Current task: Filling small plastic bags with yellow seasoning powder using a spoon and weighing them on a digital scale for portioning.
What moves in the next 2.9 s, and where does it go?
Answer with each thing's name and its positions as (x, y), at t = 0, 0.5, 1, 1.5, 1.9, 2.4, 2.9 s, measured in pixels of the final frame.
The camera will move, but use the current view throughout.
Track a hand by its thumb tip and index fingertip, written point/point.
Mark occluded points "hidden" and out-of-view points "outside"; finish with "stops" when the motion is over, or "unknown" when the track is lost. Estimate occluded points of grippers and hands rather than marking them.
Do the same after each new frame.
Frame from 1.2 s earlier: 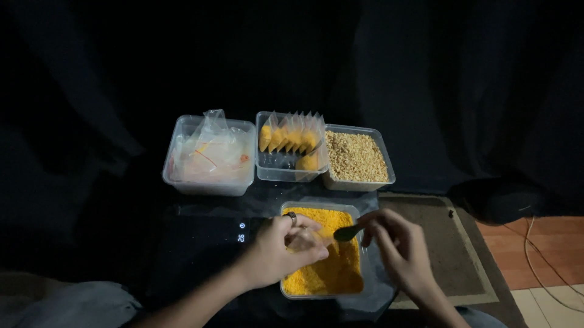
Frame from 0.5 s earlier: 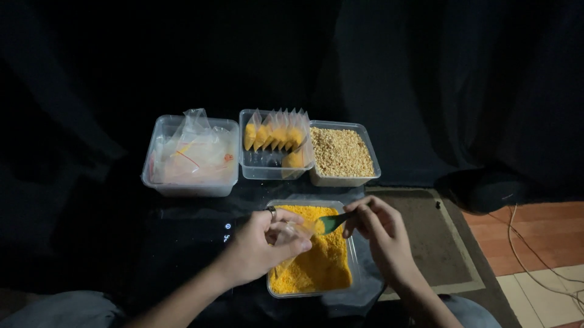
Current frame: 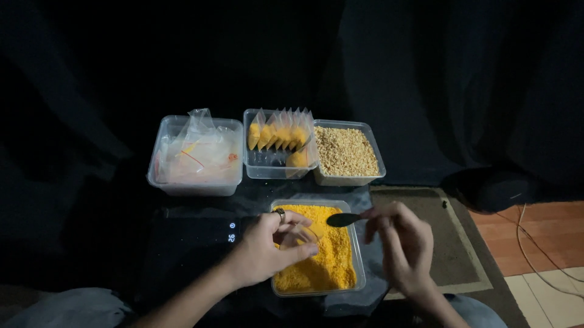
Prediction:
small green spoon: (349, 219) (323, 226) (348, 206) (345, 217) (315, 247) (355, 212) (345, 220)
small clear plastic bag: (296, 237) (292, 234) (298, 231) (293, 228) (290, 226) (294, 230) (295, 233)
left hand: (315, 250)/(309, 225) (310, 241)/(305, 218) (316, 243)/(309, 219) (311, 239)/(306, 217) (308, 232)/(304, 210) (314, 244)/(308, 217) (311, 246)/(307, 220)
right hand: (377, 217)/(357, 221) (332, 220)/(319, 224) (377, 198)/(359, 197) (368, 208)/(353, 210) (326, 234)/(315, 241) (380, 203)/(363, 202) (364, 211)/(353, 215)

